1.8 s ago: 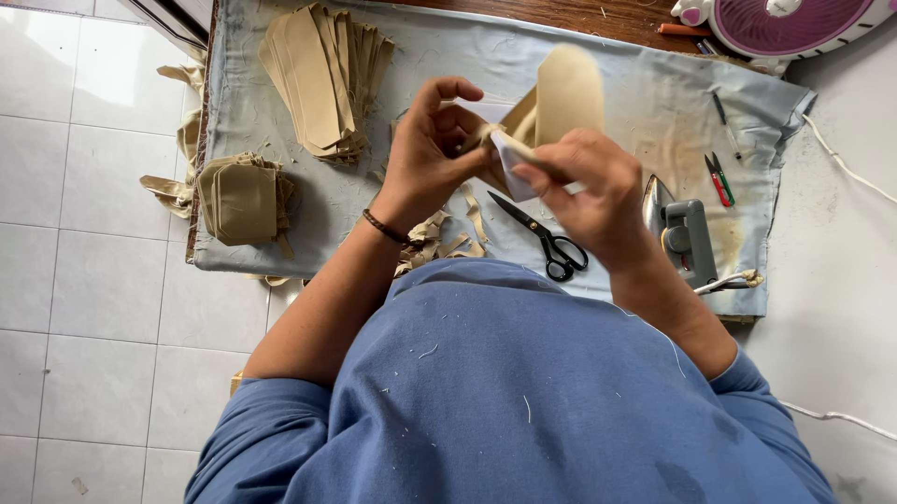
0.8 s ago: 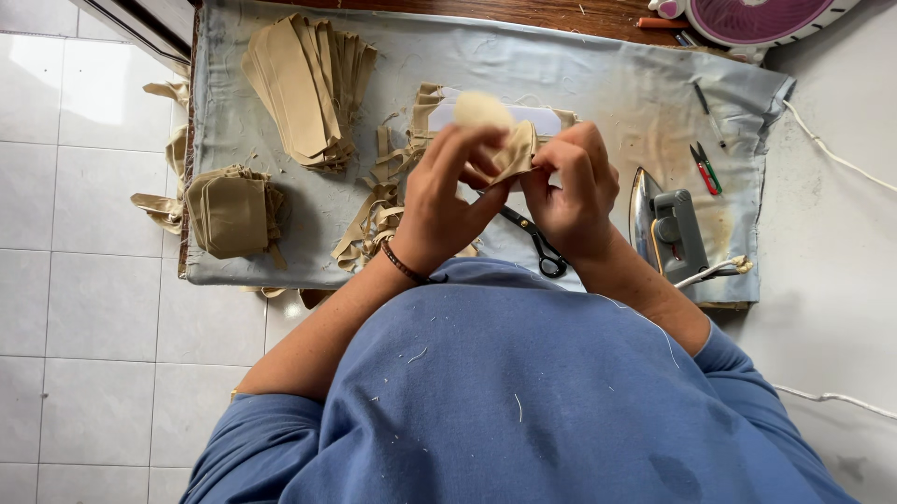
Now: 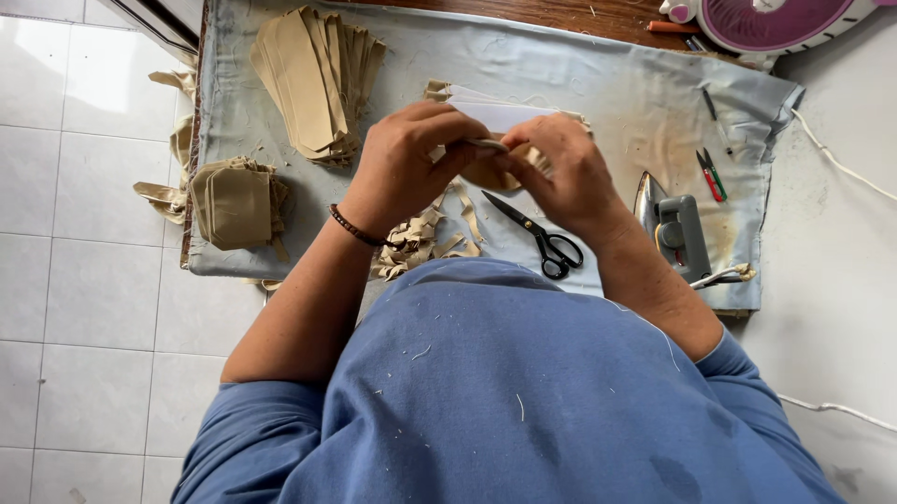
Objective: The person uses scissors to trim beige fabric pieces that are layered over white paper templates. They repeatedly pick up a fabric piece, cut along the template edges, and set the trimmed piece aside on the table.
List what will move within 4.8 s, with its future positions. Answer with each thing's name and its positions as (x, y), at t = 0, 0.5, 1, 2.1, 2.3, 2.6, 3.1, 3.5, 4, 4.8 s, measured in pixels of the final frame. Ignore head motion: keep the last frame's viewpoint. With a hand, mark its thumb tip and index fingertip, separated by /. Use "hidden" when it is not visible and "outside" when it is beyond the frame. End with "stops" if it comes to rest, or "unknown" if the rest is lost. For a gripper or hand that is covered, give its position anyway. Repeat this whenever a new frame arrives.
beige fabric cuff piece: (493, 165) (513, 135) (475, 143) (477, 131) (472, 133) (475, 142) (481, 144) (502, 149) (558, 153) (614, 195)
left hand: (482, 143)/(483, 137) (467, 130)/(475, 127) (399, 106)/(397, 103) (382, 109)/(382, 111) (378, 109)/(385, 103) (385, 114)/(384, 113) (389, 120)/(387, 120) (410, 123)/(410, 123) (469, 121)/(469, 121) (550, 149)/(543, 147)
right hand: (499, 155)/(504, 147) (553, 129)/(565, 105) (545, 150)/(547, 137) (571, 124)/(580, 118) (565, 125)/(574, 121) (569, 127)/(576, 131) (573, 124)/(583, 128) (600, 129)/(603, 133) (659, 146)/(665, 148) (702, 215)/(706, 219)

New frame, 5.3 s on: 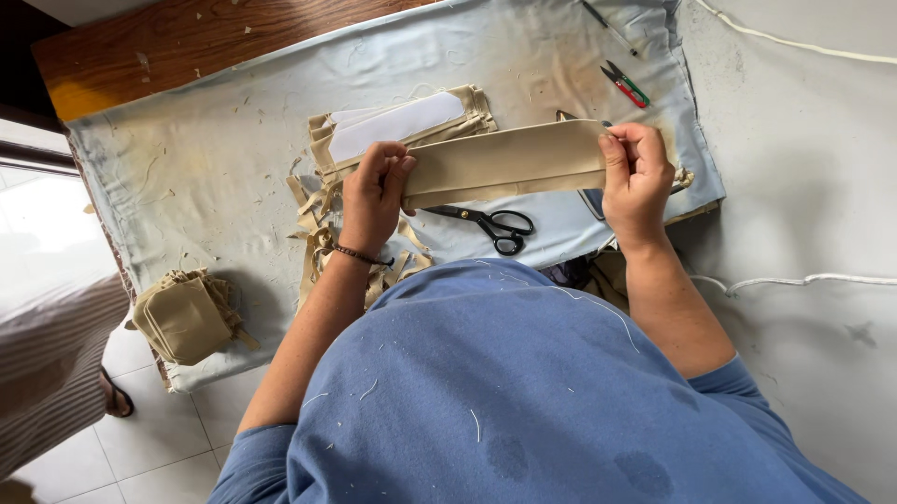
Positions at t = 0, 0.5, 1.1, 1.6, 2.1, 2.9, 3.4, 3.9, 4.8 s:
beige fabric cuff piece: (505, 162) (471, 157) (271, 140) (164, 168) (185, 195) stops
beige fabric cuff piece: (399, 129) (399, 129) (399, 129) (399, 129) (408, 120) (413, 171) (346, 183) (332, 195) (343, 193)
large black scissors: (479, 218) (479, 218) (479, 218) (479, 218) (484, 222) (524, 87) (482, 197) (461, 210) (463, 211)
left hand: (406, 160)/(405, 157) (384, 180)/(380, 176) (256, 181)/(257, 182) (203, 177)/(182, 157) (404, 121)/(406, 108) (418, 184)/(418, 148) (361, 171)/(341, 152) (346, 179)/(328, 170) (359, 175)/(342, 170)
right hand: (612, 134)/(617, 132) (572, 110)/(575, 112) (457, 139)/(454, 117) (483, 206)/(485, 204) (511, 252)/(506, 223) (460, 141)/(487, 132) (492, 259)/(498, 238) (474, 262)/(497, 248) (475, 261)/(502, 248)

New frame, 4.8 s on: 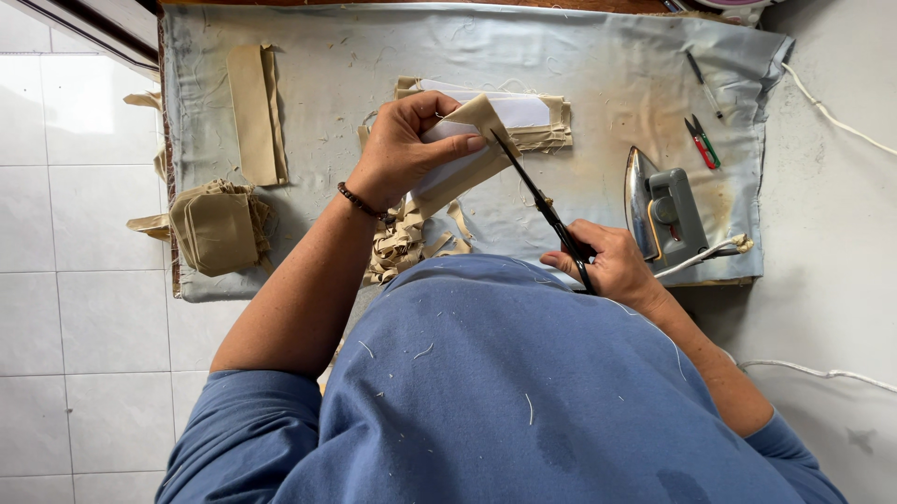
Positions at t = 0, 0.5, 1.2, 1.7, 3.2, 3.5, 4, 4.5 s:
beige fabric cuff piece: (460, 154) (471, 163) (460, 196) (459, 193) (456, 135) (456, 169) (462, 156) (465, 164)
left hand: (482, 142)/(464, 133) (492, 154)/(479, 136) (496, 182)/(490, 174) (497, 184)/(492, 173) (479, 133)/(458, 124) (492, 137)/(469, 133) (495, 136)/(470, 135) (500, 146)/(477, 145)
right hand: (545, 261)/(573, 257) (543, 252)/(567, 254) (566, 259)/(595, 249) (567, 254)/(600, 250) (538, 253)/(558, 243) (532, 240)/(554, 239) (536, 238)/(561, 246) (535, 240)/(559, 249)

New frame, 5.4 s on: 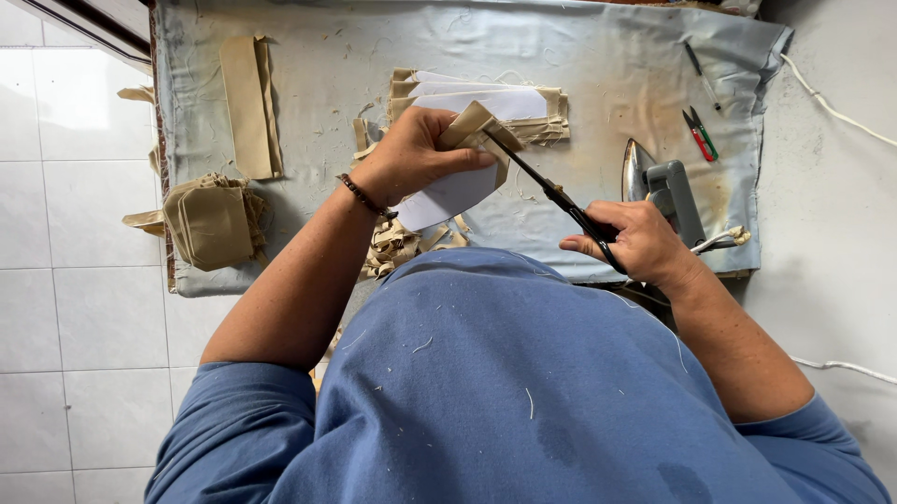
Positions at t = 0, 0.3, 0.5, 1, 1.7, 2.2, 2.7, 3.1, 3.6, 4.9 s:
beige fabric cuff piece: (455, 179) (462, 178) (462, 179) (461, 191) (467, 168) (477, 164) (457, 167) (449, 200) (402, 167) (372, 209)
large black scissors: (559, 197) (556, 197) (554, 198) (546, 204) (521, 228) (490, 277) stops
left hand: (490, 160)/(480, 156) (489, 150)/(485, 155) (493, 149)/(487, 155) (491, 165)/(483, 173) (446, 124)/(455, 128) (459, 148)/(467, 144) (447, 162)/(444, 130) (443, 169)/(448, 147) (398, 153)/(411, 127) (377, 159)/(389, 155)
right hand: (566, 235)/(595, 236) (558, 243)/(588, 239) (557, 238)/(586, 237) (549, 241)/(578, 242) (522, 216)/(532, 195) (459, 185)/(489, 133) (437, 203)/(465, 154) (471, 160)/(477, 138) (377, 215)/(425, 157) (390, 172)/(417, 151)

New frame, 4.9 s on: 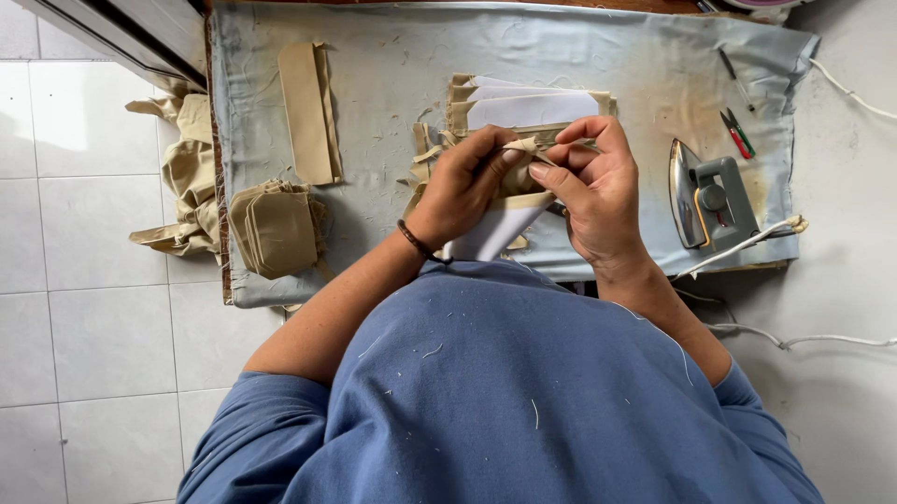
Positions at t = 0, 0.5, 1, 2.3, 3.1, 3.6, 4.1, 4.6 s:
beige fabric cuff piece: (507, 200) (528, 171) (526, 182) (530, 199) (509, 201) (524, 201) (558, 135) (515, 133)
left hand: (515, 151)/(527, 147) (532, 127)/(533, 129) (523, 213)/(517, 150) (519, 210)/(514, 188) (505, 201)/(505, 186) (519, 208)/(523, 184) (523, 176)/(502, 162) (520, 183)/(517, 175)
right hand: (534, 162)/(562, 140) (569, 169)/(590, 138) (587, 155)/(604, 134) (566, 159)/(571, 162) (528, 182)/(530, 182) (537, 181)/(538, 174) (521, 190)/(550, 173) (530, 180)/(539, 177)

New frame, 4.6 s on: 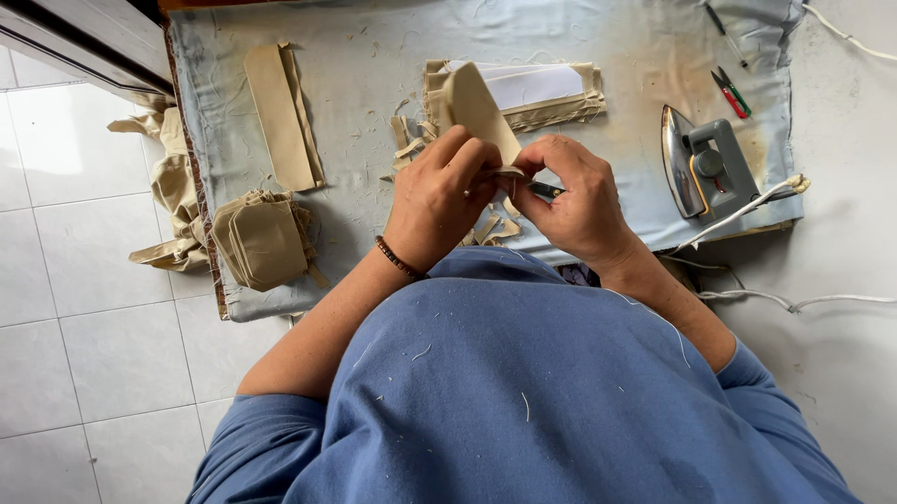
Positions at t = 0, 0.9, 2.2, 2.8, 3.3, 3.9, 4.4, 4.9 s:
beige fabric cuff piece: (484, 123) (541, 206) (558, 124) (564, 124) (525, 138) (423, 140) (526, 130) (527, 174)
left hand: (496, 175)/(490, 167) (515, 181)/(527, 185) (432, 137)/(444, 139) (466, 158)/(467, 156) (436, 140)/(438, 140) (389, 122)/(397, 122) (497, 169)/(485, 157) (486, 204)/(476, 197)
right hand: (505, 171)/(514, 168) (618, 163)/(610, 146) (683, 104)/(678, 89) (673, 77)/(676, 91) (624, 97)/(646, 100) (525, 164)/(550, 105) (554, 116)/(555, 101) (573, 126)/(571, 116)

